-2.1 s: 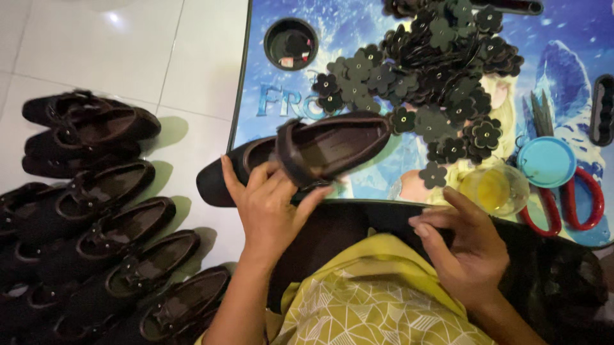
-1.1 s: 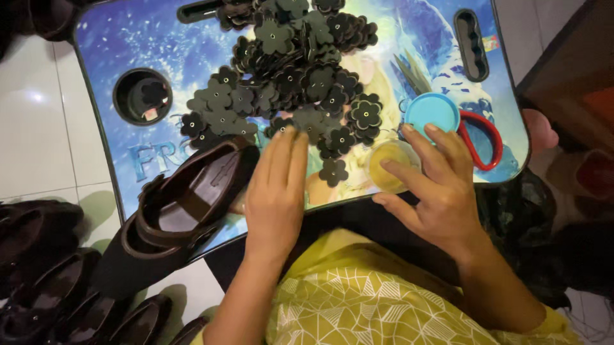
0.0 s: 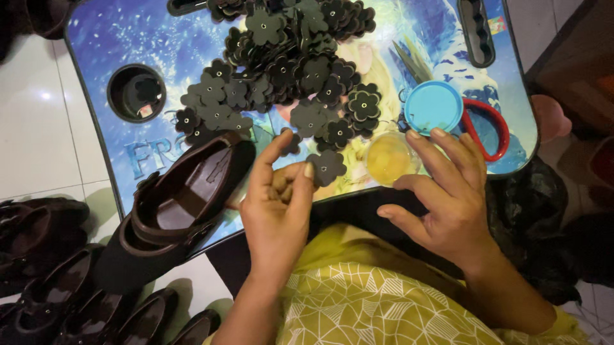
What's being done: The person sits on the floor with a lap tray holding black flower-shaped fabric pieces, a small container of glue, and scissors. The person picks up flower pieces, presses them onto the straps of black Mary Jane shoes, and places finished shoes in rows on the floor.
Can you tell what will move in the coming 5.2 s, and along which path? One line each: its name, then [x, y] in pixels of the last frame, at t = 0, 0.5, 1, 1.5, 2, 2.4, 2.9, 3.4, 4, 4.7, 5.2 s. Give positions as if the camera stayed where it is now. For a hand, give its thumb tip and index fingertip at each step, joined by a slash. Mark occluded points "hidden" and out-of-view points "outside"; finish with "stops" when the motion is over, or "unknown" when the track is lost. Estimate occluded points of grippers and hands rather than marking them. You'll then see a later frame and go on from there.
black Mary Jane shoe with flowers: [178, 211] [178, 211] [178, 211] [178, 211] [178, 211] [178, 211] [178, 211] [158, 210] [164, 197] stops
black fabric flower: [328, 167] [355, 194] [357, 203] [347, 206] [343, 205] [330, 213] [293, 236] [202, 202] [169, 168] [171, 174] [172, 176]
left hand: [310, 171]/[288, 135] [332, 204]/[312, 155] [332, 215]/[302, 159] [327, 213]/[298, 161] [323, 217]/[297, 167] [302, 224]/[277, 172] [256, 248]/[246, 211] [142, 221]/[118, 188] [138, 181]/[90, 140] [153, 187]/[91, 142] [157, 187]/[94, 141]
right hand: [379, 209]/[403, 185] [390, 220]/[372, 205] [376, 224]/[357, 213] [376, 223]/[360, 207] [373, 226]/[353, 210] [377, 231]/[357, 214] [312, 220]/[285, 206] [207, 199]/[161, 132] [162, 161]/[107, 107] [157, 169]/[94, 115] [156, 170]/[98, 113]

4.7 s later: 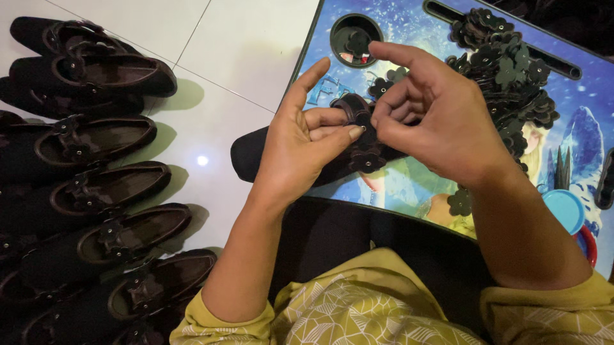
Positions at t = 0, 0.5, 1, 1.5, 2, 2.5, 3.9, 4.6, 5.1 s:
black Mary Jane shoe with flowers: [336, 144] [336, 144] [339, 154] [339, 152] [336, 153] [337, 155] [340, 160] stops
black fabric flower: [365, 132] [363, 134] [360, 168] [357, 167] [350, 167] [335, 167] [350, 176] stops
black fabric flower: [440, 167] [440, 167] [440, 167] [440, 167] [440, 167] [440, 167] [425, 223] [466, 264] [469, 270]
left hand: [355, 133]/[322, 62] [353, 135]/[327, 64] [354, 171]/[335, 98] [355, 164]/[336, 97] [348, 163]/[328, 114] [331, 173]/[295, 111] [406, 236]/[423, 221] [446, 269]/[447, 215] [444, 271]/[435, 202]
right hand: [377, 123]/[375, 51] [377, 124]/[378, 52] [389, 187]/[419, 104] [353, 188]/[384, 110] [349, 194]/[387, 116] [377, 236]/[420, 195] [478, 279]/[510, 268] [495, 290]/[488, 270] [483, 301]/[480, 282]

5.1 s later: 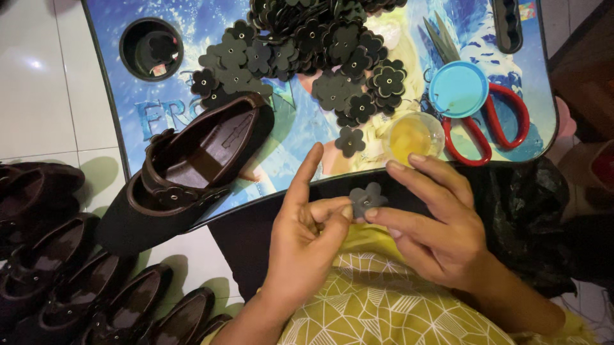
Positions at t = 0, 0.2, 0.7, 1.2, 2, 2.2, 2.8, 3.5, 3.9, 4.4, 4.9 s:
black Mary Jane shoe with flowers: [187, 173] [187, 173] [187, 173] [187, 173] [187, 173] [196, 160] [215, 180] [223, 184] stops
black fabric flower: [367, 201] [367, 207] [368, 208] [347, 198] [291, 212] [247, 174] [223, 210] [232, 215] stops
left hand: [345, 215]/[313, 150] [347, 218]/[314, 151] [346, 220]/[309, 154] [329, 212]/[288, 149] [218, 220]/[197, 191] [138, 161]/[102, 141] [210, 209]/[179, 172] [232, 219]/[176, 178] [234, 218]/[175, 177] [235, 215]/[170, 178] [230, 210]/[179, 172]
right hand: [396, 223]/[375, 211] [402, 209]/[385, 196] [395, 222]/[370, 205] [382, 221]/[354, 206] [324, 194]/[319, 138] [281, 165]/[267, 106] [256, 200]/[230, 160] [268, 209]/[249, 158] [266, 208]/[247, 159] [264, 215]/[243, 154] [259, 212]/[243, 142]

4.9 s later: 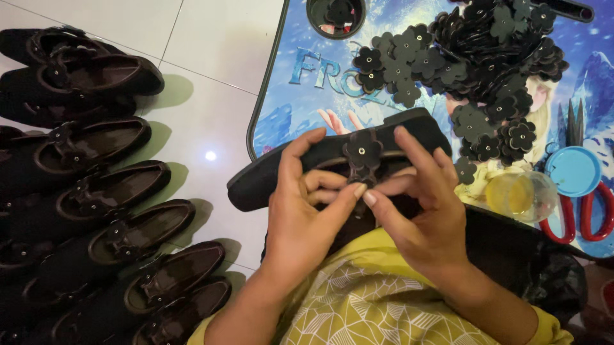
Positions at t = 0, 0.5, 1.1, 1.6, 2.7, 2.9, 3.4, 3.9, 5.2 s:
black Mary Jane shoe with flowers: [340, 161] [334, 148] [330, 133] [329, 128] [326, 134] [329, 133] [340, 121] [175, 123] [97, 148]
black fabric flower: hidden hidden [347, 156] hidden hidden hidden [341, 136] hidden hidden
black fabric flower: [363, 190] [358, 159] [348, 109] [340, 102] hidden hidden [335, 93] hidden hidden
left hand: [358, 187]/[320, 132] [351, 161]/[325, 109] [335, 108]/[320, 79] [336, 93]/[318, 68] [340, 151]/[298, 60] [342, 148]/[302, 58] [243, 110]/[184, 71] [77, 137]/[69, 121] [12, 63]/[38, 51]
right hand: [369, 202]/[403, 135] [349, 182]/[397, 100] [347, 182]/[400, 86] [329, 141]/[376, 49] [357, 126]/[333, 88] [345, 110]/[329, 76] [396, 100]/[427, 8] [381, 107]/[429, 36] [436, 190]/[503, 138]

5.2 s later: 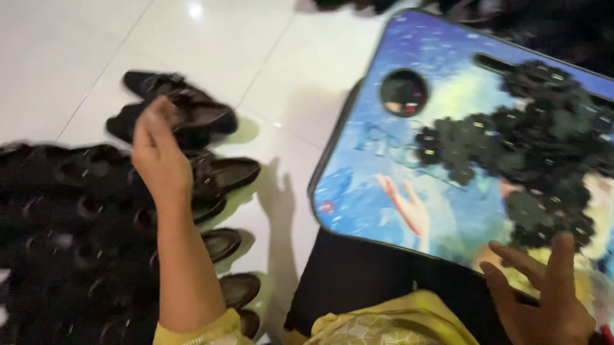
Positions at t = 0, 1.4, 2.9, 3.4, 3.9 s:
blue Frozen lap tray: [485, 158] [505, 188] [489, 171] stops
left hand: [151, 112]/[166, 101] [297, 114]/[315, 118] [275, 130]/[290, 123] [270, 118]/[246, 102] [284, 115]/[249, 88]
right hand: [488, 271]/[568, 236] outside outside unknown

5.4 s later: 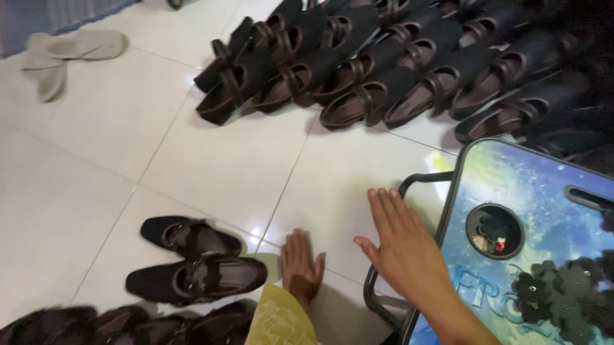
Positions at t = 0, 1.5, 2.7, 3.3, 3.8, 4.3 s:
bunch of three black strap shoes: [363, 94] [325, 153] [349, 229] stops
pair of black strap shoes: [228, 80] [228, 80] [228, 80] [228, 80] [225, 104] [340, 219]
left hand: [323, 247]/[300, 220] [344, 157]/[333, 154] [269, 164]/[226, 152] [248, 175]/[209, 165] [250, 174]/[211, 162] [257, 197]/[226, 186]
right hand: [358, 242]/[375, 193] [383, 236]/[414, 192] [359, 249]/[384, 196] [212, 99]/[162, 70] [207, 104]/[157, 74] [337, 276]/[292, 253]

